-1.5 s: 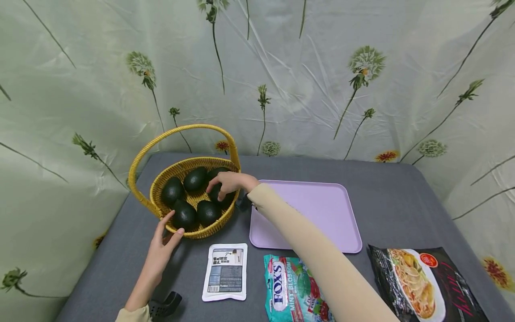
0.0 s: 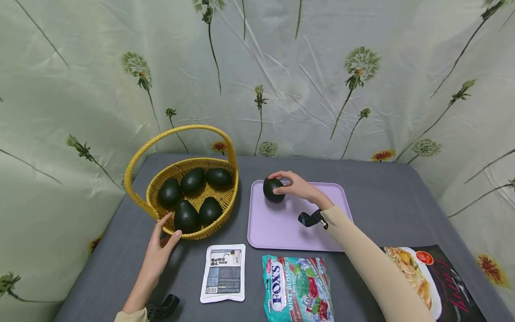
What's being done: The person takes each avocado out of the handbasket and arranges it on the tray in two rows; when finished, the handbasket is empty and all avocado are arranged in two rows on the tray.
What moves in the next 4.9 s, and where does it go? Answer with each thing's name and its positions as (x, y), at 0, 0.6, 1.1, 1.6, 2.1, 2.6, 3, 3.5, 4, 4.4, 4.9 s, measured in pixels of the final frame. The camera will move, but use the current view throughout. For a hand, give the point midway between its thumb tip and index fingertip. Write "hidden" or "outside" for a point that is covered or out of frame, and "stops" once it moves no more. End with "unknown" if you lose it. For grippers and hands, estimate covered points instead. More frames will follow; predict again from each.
dark green avocado: (210, 211) (210, 211) (210, 211) (210, 211) (210, 211) (210, 211) (211, 211) (208, 208) (237, 183) (297, 181) (303, 194)
right hand: (268, 185) (264, 189) (263, 189) (265, 186) (235, 182) (198, 200) (197, 210) (196, 208) (230, 181) (291, 177) (297, 190)

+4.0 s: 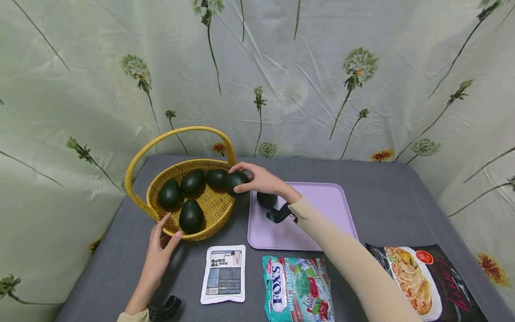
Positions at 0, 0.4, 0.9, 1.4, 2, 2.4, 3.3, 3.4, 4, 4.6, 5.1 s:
dark green avocado: (237, 183) (297, 181) (302, 194) stops
dark green avocado: (191, 216) (191, 216) (191, 216) (191, 216) (191, 216) (191, 216) (191, 216) (191, 216) (191, 216) (200, 212) (199, 208)
right hand: (229, 181) (290, 177) (296, 191) (295, 193) (295, 193) (294, 193) (297, 189) (297, 183) (241, 180) (190, 207) (187, 207)

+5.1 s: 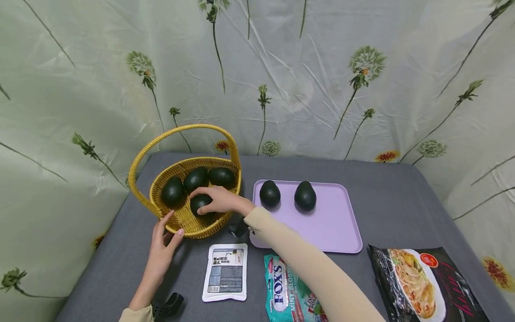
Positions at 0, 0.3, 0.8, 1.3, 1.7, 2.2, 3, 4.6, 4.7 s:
dark green avocado: (202, 206) (231, 186) (327, 180) (340, 197) stops
dark green avocado: (221, 177) (221, 177) (221, 177) (221, 177) (221, 177) (221, 177) (221, 177) (217, 189) (216, 191)
right hand: (190, 205) (221, 182) (322, 173) (336, 191) (335, 193) (335, 192) (331, 179) (206, 191) (206, 192)

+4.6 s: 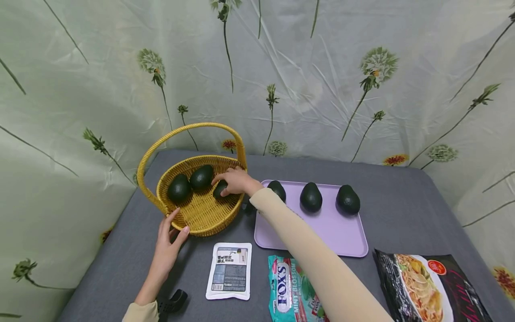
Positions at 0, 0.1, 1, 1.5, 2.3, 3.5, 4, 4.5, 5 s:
dark green avocado: (223, 188) (222, 190) (219, 192) (237, 176) (277, 222) (275, 229) stops
right hand: (213, 190) (212, 191) (207, 194) (226, 172) (268, 217) (266, 224) stops

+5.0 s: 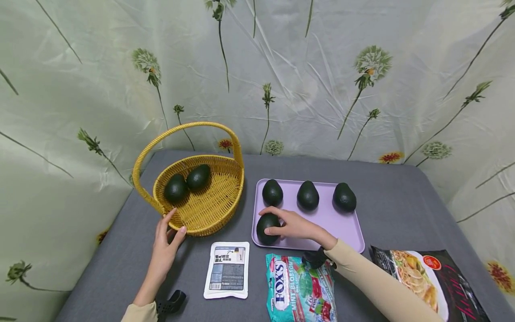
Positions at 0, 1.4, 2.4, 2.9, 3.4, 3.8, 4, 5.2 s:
dark green avocado: (199, 176) (199, 176) (195, 180) (204, 182) (252, 177) (292, 192) (307, 202) (312, 232)
right hand: (260, 224) (239, 185) (186, 184) (194, 179) (243, 173) (285, 187) (300, 199) (306, 227)

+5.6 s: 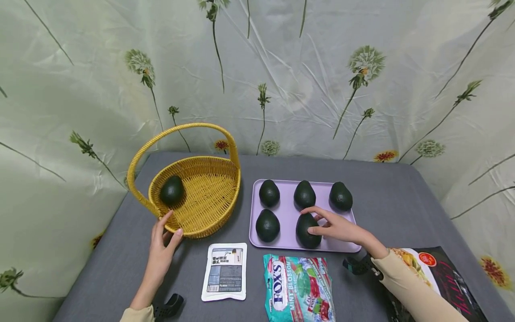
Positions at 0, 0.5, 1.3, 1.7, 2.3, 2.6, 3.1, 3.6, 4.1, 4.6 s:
dark green avocado: (171, 190) (171, 190) (171, 190) (171, 191) (170, 196) (175, 201) (187, 198) (223, 183) (283, 187) (339, 206)
right hand: (304, 223) (292, 199) (190, 184) (170, 191) (164, 195) (166, 200) (176, 196) (214, 180) (279, 184) (336, 203)

